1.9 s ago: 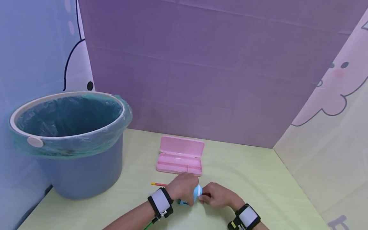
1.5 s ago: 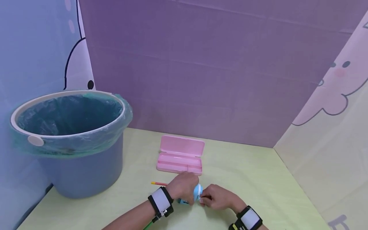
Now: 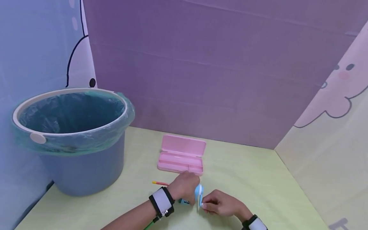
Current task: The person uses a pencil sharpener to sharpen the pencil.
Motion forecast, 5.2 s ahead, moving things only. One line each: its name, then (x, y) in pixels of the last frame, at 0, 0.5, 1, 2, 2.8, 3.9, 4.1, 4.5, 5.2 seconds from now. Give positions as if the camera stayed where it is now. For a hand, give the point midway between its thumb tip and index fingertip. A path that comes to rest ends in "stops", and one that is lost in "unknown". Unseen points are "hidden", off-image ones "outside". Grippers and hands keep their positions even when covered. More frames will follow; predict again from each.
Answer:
right hand: (202, 204) (203, 203) (204, 202) (205, 198) (206, 192) (206, 184) (206, 182) (205, 181) (204, 178)

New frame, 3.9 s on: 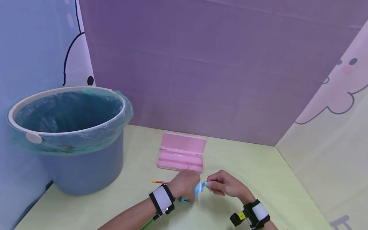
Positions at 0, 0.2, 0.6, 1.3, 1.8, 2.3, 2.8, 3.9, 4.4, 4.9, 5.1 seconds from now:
right hand: (206, 183) (206, 180) (205, 180) (204, 176) (203, 175) (201, 176) (201, 177) (200, 182) stops

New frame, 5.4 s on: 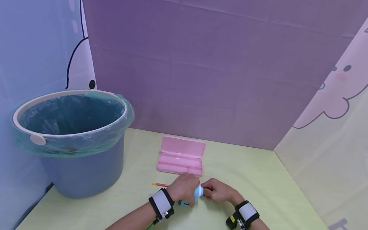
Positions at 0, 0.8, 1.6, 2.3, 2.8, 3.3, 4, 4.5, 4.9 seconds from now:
right hand: (200, 189) (199, 194) (200, 198) (201, 203) (202, 204) (203, 204) (204, 203) (206, 201) (206, 198)

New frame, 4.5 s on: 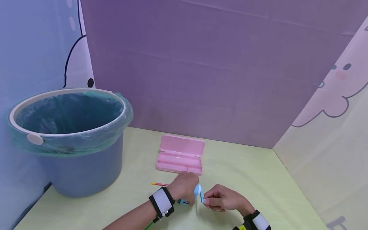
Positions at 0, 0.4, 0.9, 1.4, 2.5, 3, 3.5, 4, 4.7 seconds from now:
right hand: (205, 200) (205, 197) (206, 194) (206, 191) (206, 184) (204, 181) (203, 178) (203, 178) (201, 177)

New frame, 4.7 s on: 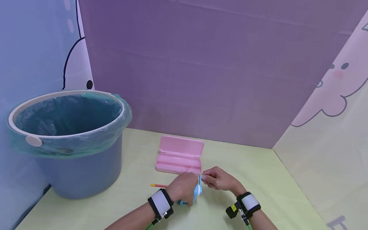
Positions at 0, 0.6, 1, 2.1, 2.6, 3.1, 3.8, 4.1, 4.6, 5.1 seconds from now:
right hand: (200, 177) (199, 179) (199, 179) (199, 183) (198, 188) (198, 191) (199, 196) (199, 198) (199, 201) (201, 203)

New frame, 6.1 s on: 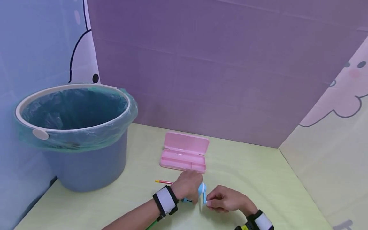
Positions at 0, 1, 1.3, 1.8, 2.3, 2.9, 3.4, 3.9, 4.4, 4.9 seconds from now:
right hand: (207, 201) (209, 196) (210, 193) (210, 193) (210, 190) (210, 187) (209, 184) (209, 180) (208, 177) (207, 177)

